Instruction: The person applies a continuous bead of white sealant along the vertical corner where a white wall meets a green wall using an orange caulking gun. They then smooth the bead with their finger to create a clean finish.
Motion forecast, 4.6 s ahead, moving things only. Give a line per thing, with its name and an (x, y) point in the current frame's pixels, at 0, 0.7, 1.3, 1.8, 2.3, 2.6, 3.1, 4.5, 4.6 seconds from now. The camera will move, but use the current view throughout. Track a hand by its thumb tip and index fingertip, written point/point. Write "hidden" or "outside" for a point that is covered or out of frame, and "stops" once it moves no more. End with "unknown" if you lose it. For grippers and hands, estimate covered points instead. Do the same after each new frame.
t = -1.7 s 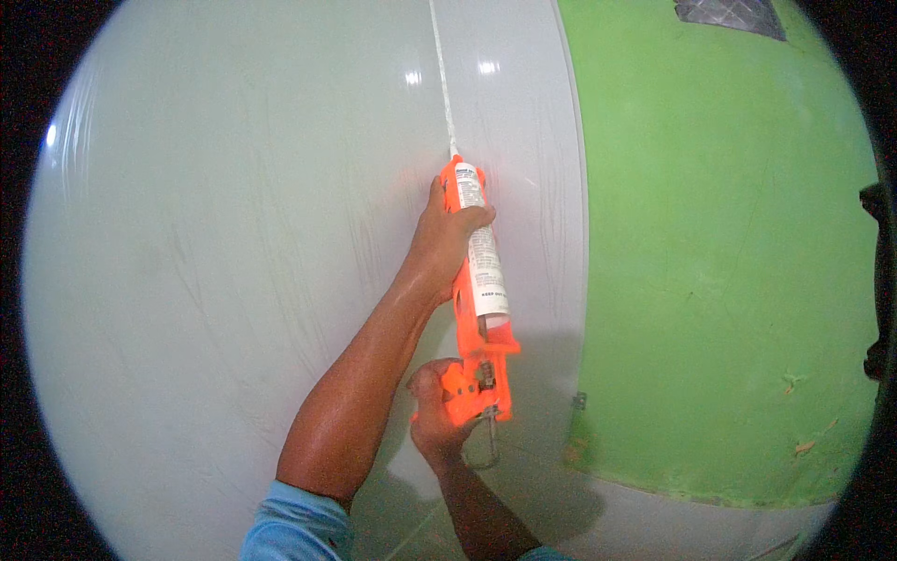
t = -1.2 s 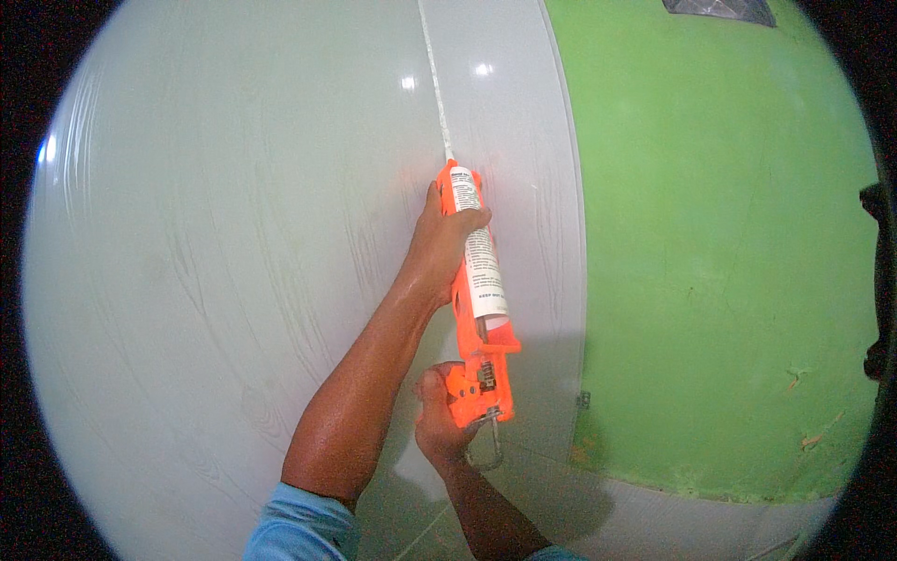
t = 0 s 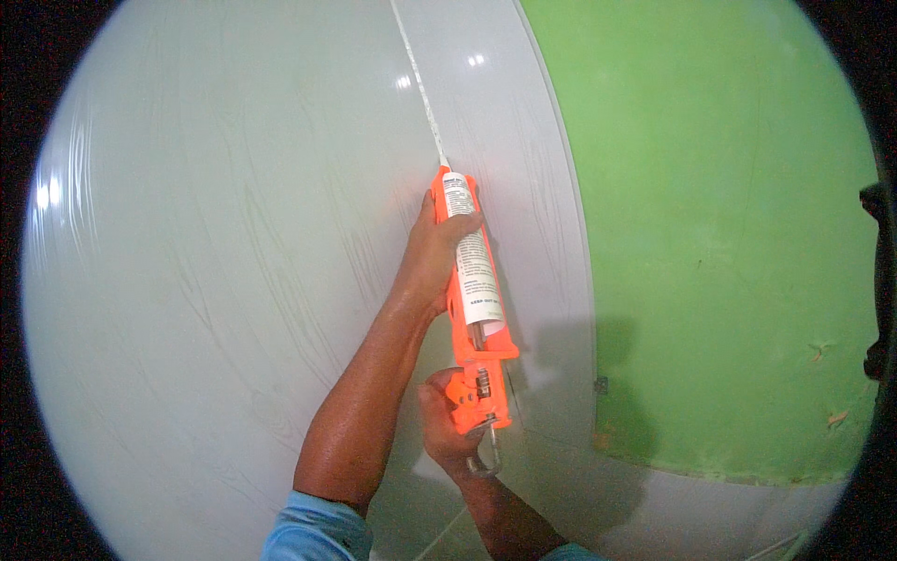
left hand: (479, 219)/(465, 193) (476, 223)/(468, 200) (472, 220)/(468, 201) (473, 220)/(471, 196) (471, 219)/(470, 201) (469, 218)/(472, 198) (462, 213)/(471, 211) stops
right hand: (422, 390)/(430, 385) (425, 387)/(443, 394) (414, 392)/(432, 380) (425, 393)/(440, 386) (430, 390)/(445, 379) (423, 395)/(443, 386) (429, 387)/(453, 386) (431, 393)/(453, 380) (432, 393)/(454, 379)

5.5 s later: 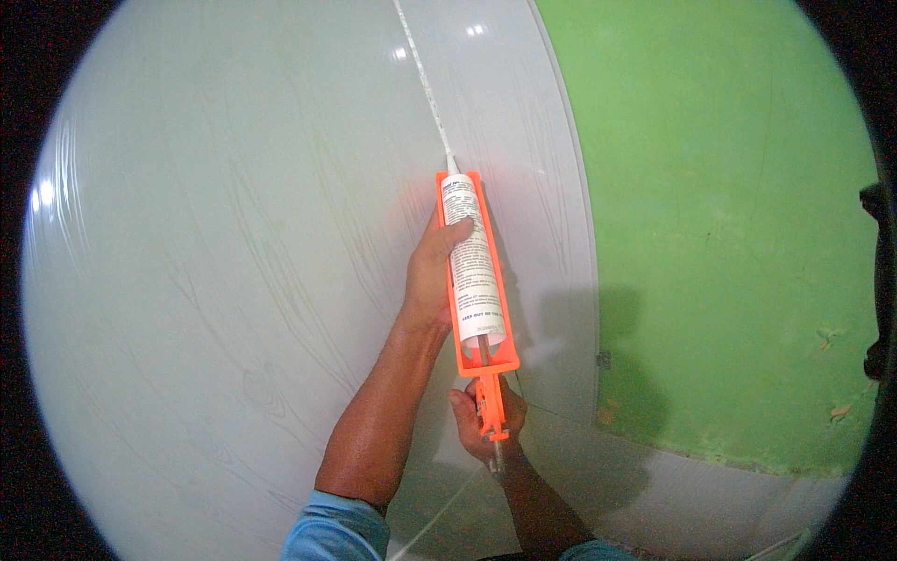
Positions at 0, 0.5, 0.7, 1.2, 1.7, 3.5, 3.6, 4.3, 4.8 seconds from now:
orange caulking gun with white sealant tube: (479, 309) (481, 308) (481, 310) (481, 310) (483, 307) (507, 305) stops
right hand: (445, 395)/(462, 382) (446, 396)/(466, 376) (448, 397)/(467, 386) (450, 395)/(467, 381) (458, 390)/(474, 381) (485, 389)/(500, 385) (479, 392)/(499, 379) (482, 396)/(499, 379) (474, 396)/(502, 393)

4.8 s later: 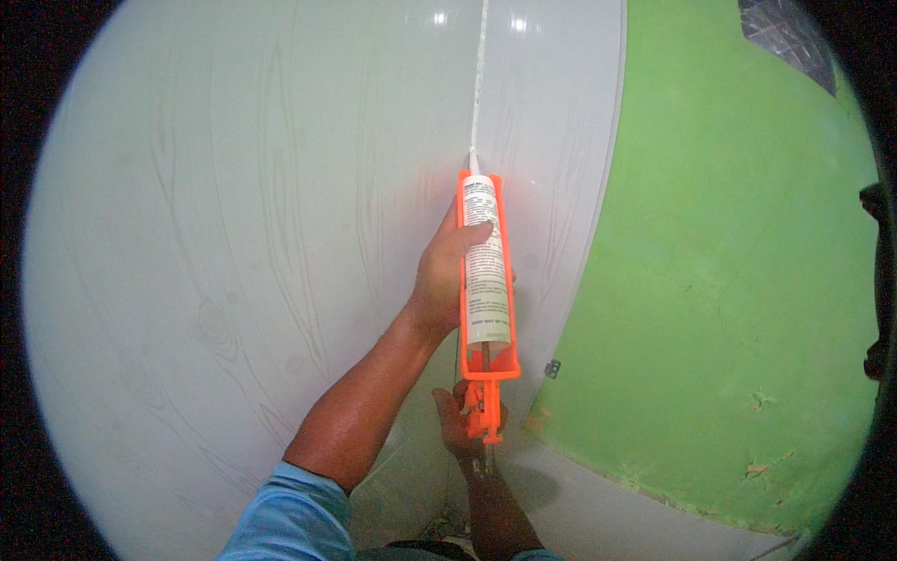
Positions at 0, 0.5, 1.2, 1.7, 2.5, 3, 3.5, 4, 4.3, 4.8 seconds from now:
orange caulking gun with white sealant tube: (488, 313) (488, 313) (496, 310) (502, 312) (498, 316) (498, 313) (487, 311) (478, 296) (487, 302) (491, 304)
left hand: (485, 227)/(491, 197) (484, 228)/(493, 199) (488, 226)/(485, 190) (493, 231)/(488, 194) (489, 232)/(487, 198) (488, 232)/(489, 199) (483, 226)/(488, 203) (478, 217)/(483, 188) (492, 225)/(489, 188) (479, 434)/(480, 351)
right hand: (426, 393)/(453, 396) (430, 392)/(454, 392) (436, 395)/(454, 383) (459, 392)/(464, 388) (439, 421)/(459, 401) (437, 409)/(465, 385) (434, 386)/(475, 358) (461, 399)/(502, 343) (459, 359)/(518, 295) (468, 353)/(525, 306)

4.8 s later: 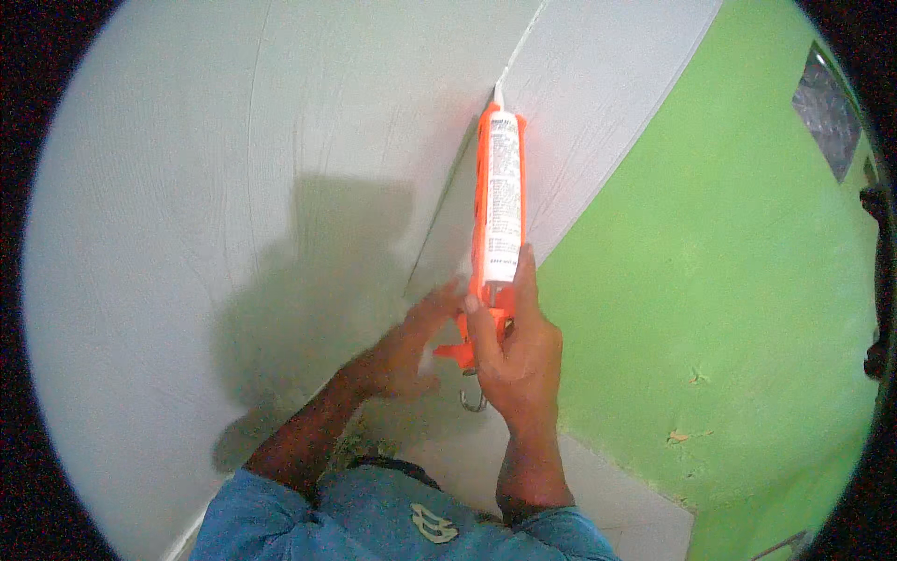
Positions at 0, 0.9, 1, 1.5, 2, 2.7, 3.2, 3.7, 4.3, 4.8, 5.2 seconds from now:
orange caulking gun with white sealant tube: (499, 250) (498, 244) (497, 245) (494, 246) (490, 246) (488, 251) (485, 248) (472, 251) (462, 241) (456, 230) (444, 227)
left hand: (457, 380)/(464, 291) (488, 361)/(458, 317) (486, 362)/(456, 319) (481, 372)/(452, 318) (481, 369)/(453, 311) (467, 354)/(437, 318) (463, 344)/(428, 321) (446, 346)/(411, 327) (443, 339)/(410, 309) (443, 337)/(419, 294) (427, 341)/(401, 304)
right hand: (472, 302)/(529, 256) (471, 188)/(546, 158) (467, 194)/(543, 157) (470, 198)/(541, 144) (473, 197)/(531, 157) (472, 197)/(536, 151) (470, 196)/(533, 154) (456, 199)/(513, 156) (442, 182)/(504, 138) (435, 176)/(501, 131) (425, 172)/(492, 130)

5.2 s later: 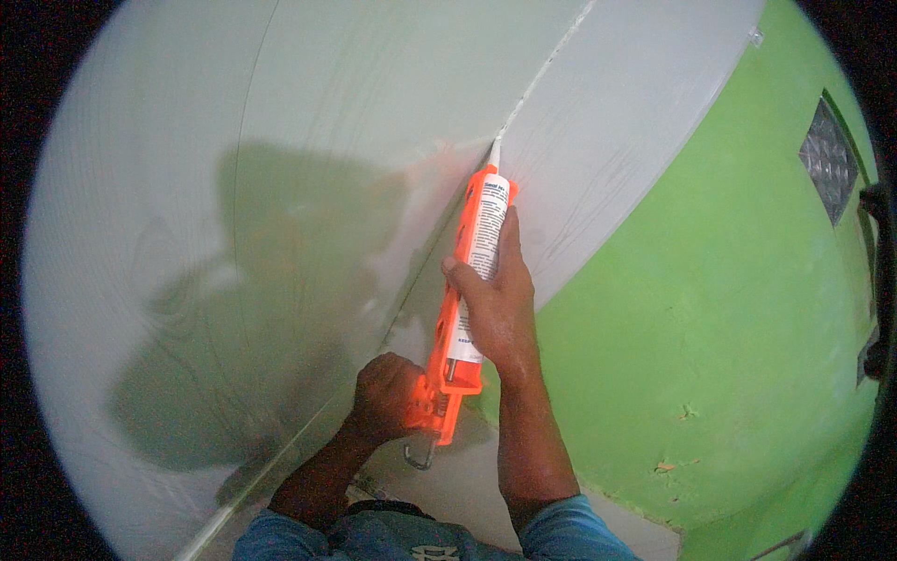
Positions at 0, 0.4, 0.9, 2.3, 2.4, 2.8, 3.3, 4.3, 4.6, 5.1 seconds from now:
orange caulking gun with white sealant tube: (464, 313) (458, 308) (450, 300) (490, 297) (541, 295) (726, 400) (715, 545) (710, 546) (690, 557) (680, 483)
left hand: (442, 415)/(416, 381) (432, 414)/(410, 378) (421, 404)/(405, 368) (406, 383)/(401, 350) (415, 359)/(417, 338) (630, 362)/(661, 360) (695, 521)/(719, 515) (698, 542)/(713, 534) (639, 546)/(670, 537) (630, 524)/(663, 472)
right hand: (451, 264)/(517, 213) (446, 261)/(503, 213) (433, 247)/(503, 195) (468, 292)/(525, 238) (540, 293)/(577, 246) (780, 387)/(772, 347) (739, 537)/(734, 516) (718, 560)/(721, 546) (721, 550)/(732, 541) (665, 494)/(716, 470)

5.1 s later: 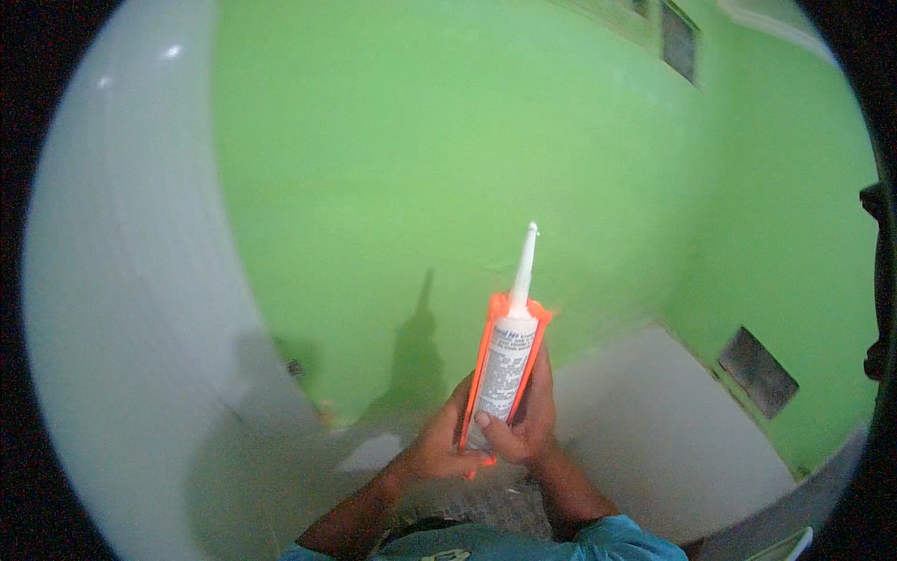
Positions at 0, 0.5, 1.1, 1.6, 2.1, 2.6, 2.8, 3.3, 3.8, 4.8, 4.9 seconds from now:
orange caulking gun with white sealant tube: (502, 379) (507, 381) (532, 365) (576, 309) (572, 280) (599, 215) (618, 225) hidden hidden hidden hidden
left hand: (491, 459)/(483, 376) (527, 414)/(472, 385) (565, 378)/(515, 369) (606, 320)/(567, 311) (609, 310)/(572, 297) (628, 282)/(581, 258) (656, 281)/(606, 253) (677, 297)/(627, 266) (678, 311)/(630, 280) (676, 335)/(627, 305) (674, 336)/(626, 306)
right hand: (482, 413)/(530, 334) (536, 402)/(503, 337) (585, 167)/(594, 131) (613, 145)/(627, 112) (615, 142)/(631, 106) (597, 157)/(609, 119) (604, 156)/(612, 121) unknown

